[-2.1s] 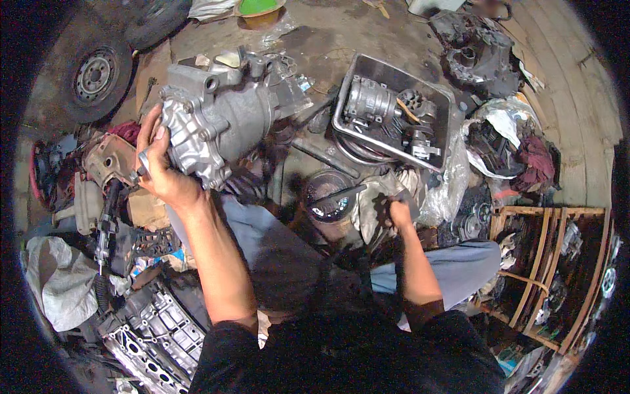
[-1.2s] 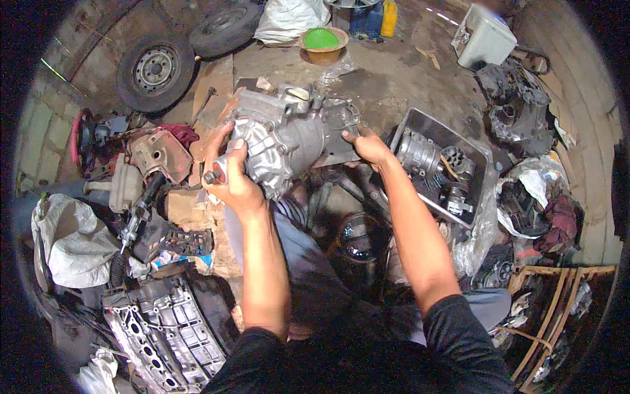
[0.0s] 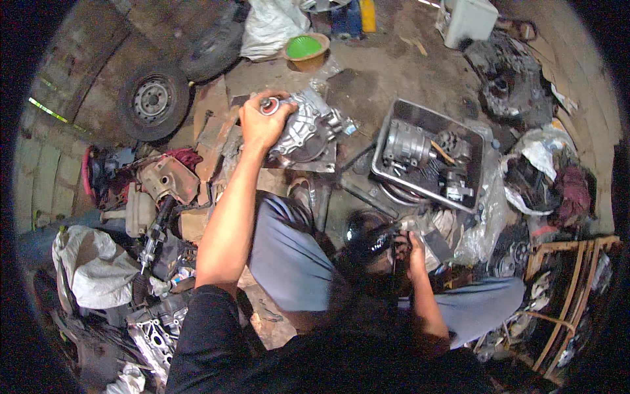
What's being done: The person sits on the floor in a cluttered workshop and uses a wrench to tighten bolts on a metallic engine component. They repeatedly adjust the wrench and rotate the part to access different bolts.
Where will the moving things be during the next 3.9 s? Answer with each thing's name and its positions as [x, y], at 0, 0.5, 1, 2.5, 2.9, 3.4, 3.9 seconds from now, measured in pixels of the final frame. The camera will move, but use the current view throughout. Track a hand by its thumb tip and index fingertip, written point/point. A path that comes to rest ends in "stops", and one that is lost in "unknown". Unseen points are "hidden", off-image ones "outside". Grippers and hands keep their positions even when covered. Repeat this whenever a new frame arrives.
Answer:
silver metal compressor housing: [303, 128] [293, 134] [289, 130] [271, 134] [256, 133] [306, 129] [302, 129]
long L-shaped wrench handle: [396, 264] [392, 265] [395, 255] hidden [390, 249] [401, 276] [450, 235]
small steel socket: hidden hidden hidden hidden hidden [403, 256] [449, 217]
dirty beige rag: [428, 234] [428, 234] [449, 251] [438, 237] stops
left hand: [291, 106]/[283, 97] [282, 107]/[279, 100] [274, 101]/[274, 93] [250, 114]/[243, 97] [228, 108]/[224, 94] [297, 123]/[294, 97] [264, 87]/[285, 73]
right hand: [413, 231]/[401, 232] [402, 238]/[402, 232] [428, 240]/[432, 239] [389, 248]/[393, 240] [391, 251]/[395, 245] [407, 259]/[410, 253] [442, 229]/[448, 216]

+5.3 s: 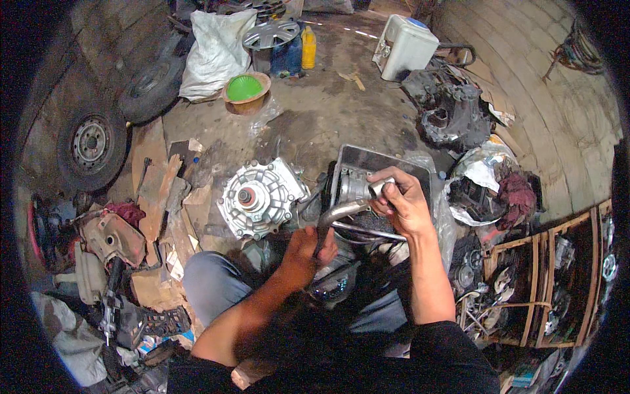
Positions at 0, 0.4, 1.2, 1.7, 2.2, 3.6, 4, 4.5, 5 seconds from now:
long L-shaped wrench handle: [325, 229] [344, 240] [353, 242] [370, 225] [413, 244] [378, 276] [462, 239] [454, 211] [458, 216]
small steel socket: [382, 187] [390, 199] [407, 216] [404, 193] [409, 209] [333, 247] [308, 241] [336, 239] [335, 240]
left hand: [311, 223]/[325, 252] [327, 226]/[341, 257] [343, 217]/[347, 260] [364, 227]/[363, 253] [384, 260]/[375, 222] [337, 252]/[339, 238] [309, 236]/[323, 222] [325, 238]/[336, 224] [328, 236]/[337, 225]
right hand: [389, 183]/[370, 182] [406, 200]/[385, 188] [397, 226]/[406, 204] [400, 211]/[388, 190] [423, 218]/[395, 211] [388, 264]/[370, 242] [564, 201]/[558, 171] [554, 181]/[543, 152] [562, 195]/[558, 156]

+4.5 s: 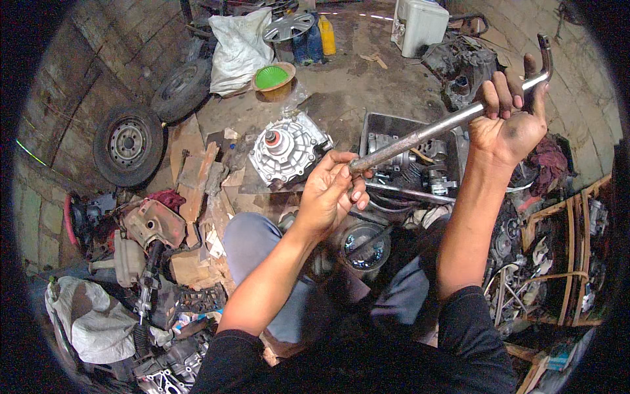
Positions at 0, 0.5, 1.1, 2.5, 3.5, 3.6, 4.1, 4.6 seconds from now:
long L-shaped wrench handle: [455, 120] [457, 120] [461, 138] [347, 144] [408, 184] [413, 177] [327, 130] [314, 125]
small steel socket: [354, 168] [354, 172] [325, 149] [319, 145] hidden hidden hidden hidden
left hand: [344, 167]/[354, 156] [347, 166]/[356, 159] [311, 147]/[323, 138] [278, 129]/[287, 127] [285, 149]/[277, 126] [284, 148]/[278, 128] [299, 81]/[318, 93] [306, 99]/[315, 111]
right hand: [549, 84]/[527, 56] [557, 88]/[532, 46] [528, 64]/[493, 45] [332, 141]/[342, 131] [324, 127]/[331, 120] [324, 129]/[331, 119] [343, 133]/[317, 129] [330, 132]/[311, 118]

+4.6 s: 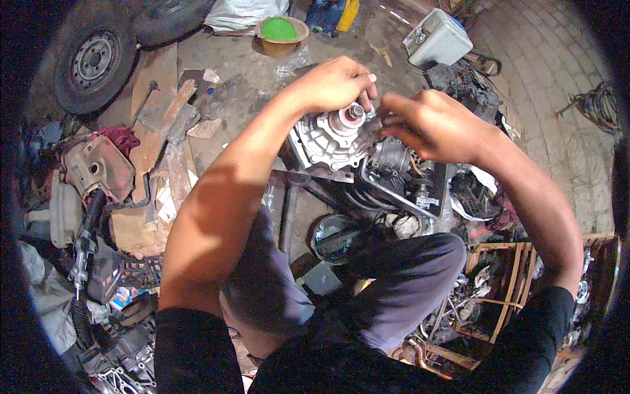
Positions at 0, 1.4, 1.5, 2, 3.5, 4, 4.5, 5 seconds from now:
long L-shaped wrench handle: [386, 116] [376, 87] [376, 87] [428, 61] [357, 45] [406, 71] [425, 86] [418, 90]
small steel socket: hidden hidden hidden hidden [388, 115] [382, 128] stops
left hand: [373, 80]/[369, 95] [377, 48]/[383, 70] [377, 46]/[383, 68] [394, 44]/[399, 64] [348, 27]/[360, 38] [410, 49]/[411, 59] [433, 79]/[435, 66] [424, 78]/[430, 65]
right hand: [402, 134]/[385, 108] [392, 127]/[388, 102] [392, 129]/[386, 102] [394, 132]/[373, 127] [387, 130]/[384, 112] [386, 139]/[393, 125] [388, 138]/[400, 123] [385, 139]/[399, 121]

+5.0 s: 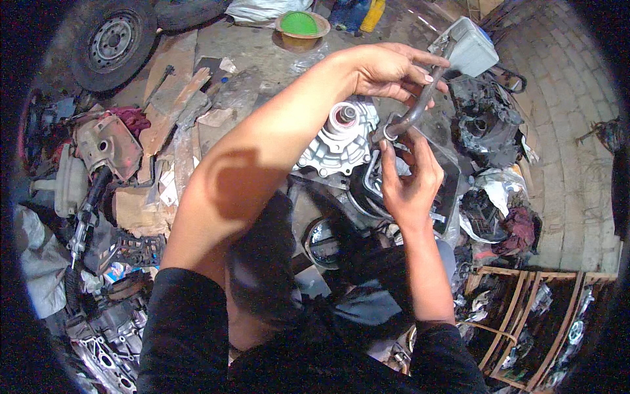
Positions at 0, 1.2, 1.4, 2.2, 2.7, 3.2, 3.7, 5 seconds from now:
long L-shaped wrench handle: [428, 94] [295, 60] [284, 80] [409, 102] [549, 261] [479, 283] [406, 276] [406, 276]
left hand: [436, 81]/[446, 68] [345, 90]/[343, 52] [345, 102]/[339, 70] [472, 154]/[481, 108] [502, 232]/[534, 181] [431, 259]/[448, 249] [388, 278]/[395, 271] [408, 320]/[418, 314]
right hand: [387, 145]/[403, 127] [387, 148]/[390, 122] [386, 146]/[391, 121] [507, 185]/[481, 178] [549, 329]/[542, 317] [470, 304]/[463, 304] [404, 293]/[398, 292] [419, 347]/[420, 348]

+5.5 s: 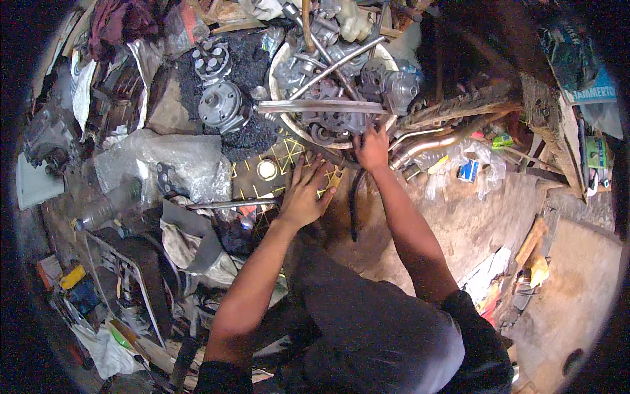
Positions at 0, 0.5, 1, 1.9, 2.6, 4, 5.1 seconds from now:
long L-shaped wrench handle: [234, 204] [234, 204] [234, 204] [234, 204] [234, 204] [231, 190] [283, 130]
small silver spanner: hidden [352, 140] [364, 147] [308, 206] [161, 352] [234, 281] [238, 270]
left hand: [332, 190]/[326, 162] [321, 203]/[315, 182] [310, 210]/[302, 192] [298, 222]/[298, 210] [157, 375]/[156, 351] [222, 295]/[229, 282] [225, 287]/[232, 273]
right hand: [358, 138]/[366, 122] [359, 142]/[366, 133] [355, 173]/[355, 156] [331, 190]/[326, 181] [148, 314]/[134, 293] [266, 210]/[259, 194] [304, 158]/[311, 143]

